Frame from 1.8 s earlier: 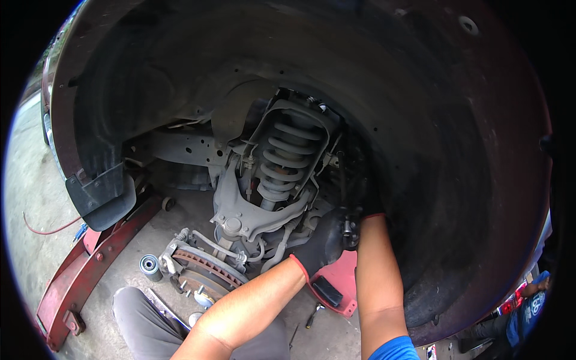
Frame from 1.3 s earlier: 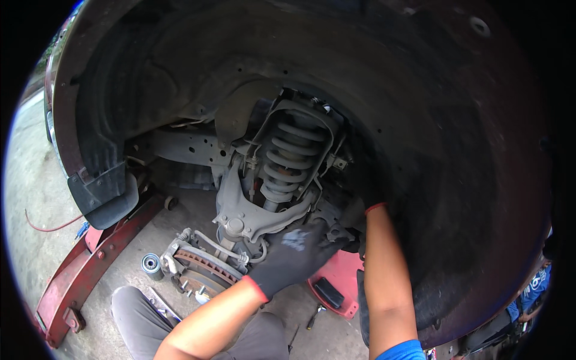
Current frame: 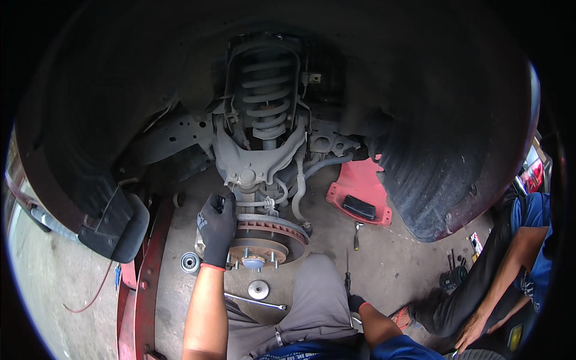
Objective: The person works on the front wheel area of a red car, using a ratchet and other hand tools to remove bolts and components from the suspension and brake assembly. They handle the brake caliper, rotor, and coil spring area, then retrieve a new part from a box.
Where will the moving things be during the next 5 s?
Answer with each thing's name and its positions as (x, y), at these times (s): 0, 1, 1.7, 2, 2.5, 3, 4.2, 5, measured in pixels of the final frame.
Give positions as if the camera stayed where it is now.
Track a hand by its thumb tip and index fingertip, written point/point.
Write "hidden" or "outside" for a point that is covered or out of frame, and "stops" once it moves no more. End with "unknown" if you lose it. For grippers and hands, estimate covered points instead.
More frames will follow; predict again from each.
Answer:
rubber splash flap: (364, 101) (360, 99) (352, 107) (357, 99) (364, 91) (344, 92) (333, 110) hidden
left hand: (230, 196)/(225, 209) (227, 200)/(224, 213) (225, 198)/(224, 212) (227, 199)/(225, 212) (228, 199)/(226, 213) (229, 200)/(227, 212) (230, 201)/(227, 213) (213, 209)/(214, 190)
right hand: (343, 298)/(347, 299) (355, 133)/(351, 128) (350, 134)/(343, 127) (357, 140)/(348, 131) (368, 113)/(363, 94) (309, 85)/(294, 89) (328, 66)/(330, 62) (347, 270)/(353, 269)

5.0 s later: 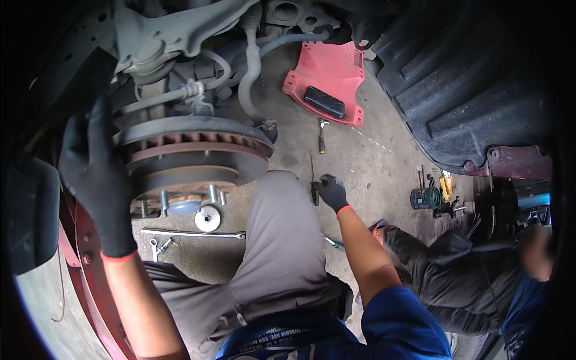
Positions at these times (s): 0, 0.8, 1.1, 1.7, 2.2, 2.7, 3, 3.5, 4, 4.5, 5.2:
black-handled flat screwdriver: (314, 183) outside hidden hidden hidden hidden hidden hidden hidden hidden hidden
left hand: (101, 134)/(98, 99) (118, 132)/(117, 140) (129, 142)/(110, 136) (141, 142)/(104, 124) (144, 154)/(99, 136) (127, 143)/(121, 145) (120, 140)/(119, 148) (122, 138)/(122, 146) (119, 141)/(119, 150) (120, 145)/(119, 152) (118, 148)/(117, 153)
right hand: (315, 180)/(321, 178) (353, 29)/(345, 21) outside outside outside outside outside outside outside outside outside

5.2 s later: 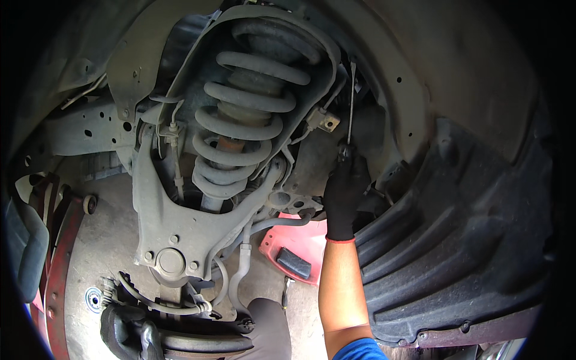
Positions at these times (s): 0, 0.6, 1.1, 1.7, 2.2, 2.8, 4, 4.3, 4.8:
black-handled flat screwdriver: (350, 131) (355, 132) (357, 104) (358, 140) (360, 137) (363, 134) (362, 134) (366, 128) (373, 121)
left hand: (143, 324)/(137, 319) (144, 326)/(136, 318) (383, 219)/(384, 169) (373, 88)/(368, 85) (365, 82)/(353, 77) (356, 105)/(347, 96) (345, 47)/(364, 55) (337, 50)/(355, 54) (346, 51)/(363, 56)
right hand: (345, 152)/(340, 151) (353, 154)/(344, 152) (352, 147)/(346, 145) (353, 147)/(355, 134) (349, 143)/(345, 136) (353, 151)/(361, 139) (359, 158)/(364, 150) (360, 150)/(366, 142) (376, 148)/(373, 136)

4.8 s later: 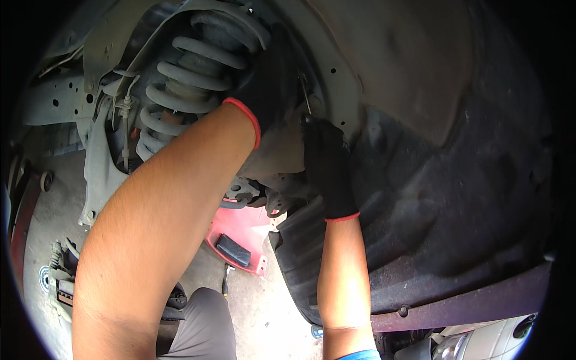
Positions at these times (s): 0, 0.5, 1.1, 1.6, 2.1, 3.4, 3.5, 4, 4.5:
black-handled flat screwdriver: (309, 110) (302, 121) (297, 120) hidden hidden hidden hidden hidden hidden
rubber splash flap: (281, 151) (281, 151) (281, 151) hidden hidden (268, 139) (272, 138) (265, 135) (264, 131)
left hand: (293, 45)/(308, 51) (284, 42)/(302, 54) (287, 47)/(307, 56) (305, 58)/(299, 56) (306, 68)/(301, 66) (152, 265)/(133, 201) (124, 281)/(100, 230) (125, 288)/(99, 245) (124, 287)/(98, 246)
right hand: (309, 134)/(308, 123) (298, 138)/(302, 138) (291, 145)/(284, 140) (291, 154)/(299, 139) (226, 317)/(228, 322) (299, 139)/(302, 125) (307, 123)/(308, 114) (290, 107)/(289, 92) (297, 83)/(301, 76)

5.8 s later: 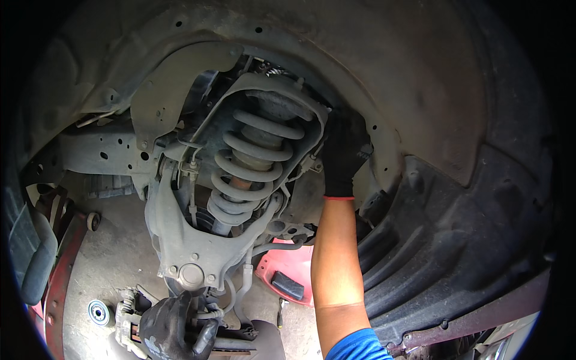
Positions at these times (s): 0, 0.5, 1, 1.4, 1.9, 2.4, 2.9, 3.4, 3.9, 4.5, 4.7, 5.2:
rubber splash flap: (308, 191) (310, 191) (308, 193) (311, 193) (310, 190) (316, 190) (330, 189) hidden hidden hidden hidden (327, 175)
small black plastic clip: hidden hidden hidden hidden hidden hidden hidden hidden hidden hidden (250, 332) (272, 314)
left hand: (211, 326)/(184, 295) (208, 322)/(184, 293) (204, 326)/(183, 296) (206, 324)/(182, 295) (206, 323)/(182, 293) (210, 325)/(187, 293) (209, 325)/(194, 303) (181, 326)/(186, 300) (124, 311)/(113, 283) (151, 317)/(155, 298) (154, 316)/(148, 295) (183, 320)/(174, 307)
right hand: (337, 114)/(341, 111) (339, 114)/(342, 110) (336, 119)/(340, 118) (337, 116)/(342, 118) (353, 117)/(359, 132) (327, 114)/(335, 108) (340, 107)/(340, 122) (271, 329)/(277, 332) (244, 339)/(247, 335) (232, 331)/(234, 330) (251, 331)/(251, 327) (277, 317)/(277, 309)

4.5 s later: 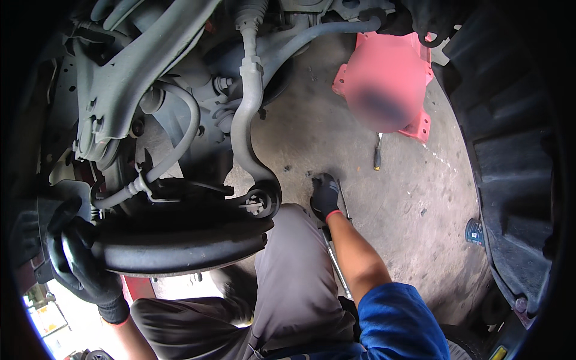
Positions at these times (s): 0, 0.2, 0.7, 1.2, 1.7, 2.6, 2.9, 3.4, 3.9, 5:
small black plastic clip: hidden (334, 179) (351, 152) (315, 145) (276, 243) (332, 182) (348, 139) hidden hidden hidden
left hand: (87, 227)/(68, 205) (72, 231)/(75, 200) (94, 223)/(92, 203) (91, 222)/(49, 195) (232, 267)/(238, 223) (142, 300)/(85, 229) (108, 216)/(97, 202) (113, 210)/(105, 201) (115, 211)/(102, 197) (111, 214)/(96, 199)
right hand: (314, 178)/(317, 177) (336, 177)/(335, 172) (358, 158)/(358, 143) (335, 152)/(329, 126) (313, 251)/(299, 188) (340, 175)/(342, 144) (345, 138)/(340, 129) outside unknown

